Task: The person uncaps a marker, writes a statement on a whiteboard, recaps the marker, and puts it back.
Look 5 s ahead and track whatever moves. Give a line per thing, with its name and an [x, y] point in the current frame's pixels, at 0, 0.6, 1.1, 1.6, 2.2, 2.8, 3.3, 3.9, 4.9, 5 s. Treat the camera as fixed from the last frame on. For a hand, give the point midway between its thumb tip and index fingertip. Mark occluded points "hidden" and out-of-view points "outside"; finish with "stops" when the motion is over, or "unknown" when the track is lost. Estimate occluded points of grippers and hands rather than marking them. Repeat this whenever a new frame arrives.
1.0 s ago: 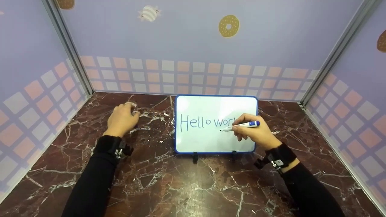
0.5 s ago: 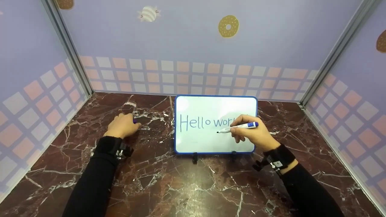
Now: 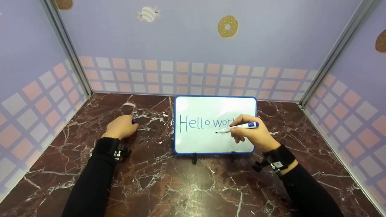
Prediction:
white whiteboard marker with blue end: [238, 128] [238, 127] [241, 126] [244, 125] [243, 127] [241, 129] [238, 131] [233, 132] [228, 134] [228, 134]
blue marker cap: [134, 121] [139, 107] [164, 109] [180, 117] [196, 129] [204, 134] [207, 136] [207, 134] stops
left hand: [133, 123] [142, 106] [166, 107] [182, 116] [197, 128] [205, 133] stops

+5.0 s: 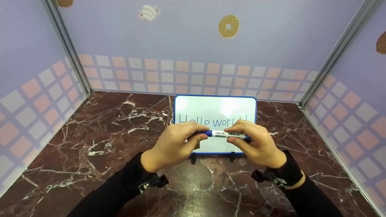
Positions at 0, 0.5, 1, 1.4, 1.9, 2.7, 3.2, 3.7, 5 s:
white whiteboard marker with blue end: [227, 134] [227, 135] [223, 133] [222, 132] [240, 113] [271, 101] [273, 103] [276, 108] [281, 123]
blue marker cap: [204, 133] [205, 133] [201, 129] [202, 126] [223, 102] [260, 86] [264, 90] [268, 97] [274, 114]
left hand: [206, 132] [206, 132] [203, 128] [200, 125] [178, 102] [156, 94] [150, 97] [147, 102] [145, 115]
right hand: [225, 134] [223, 133] [219, 130] [221, 130] [239, 113] [268, 101] [271, 103] [274, 108] [279, 122]

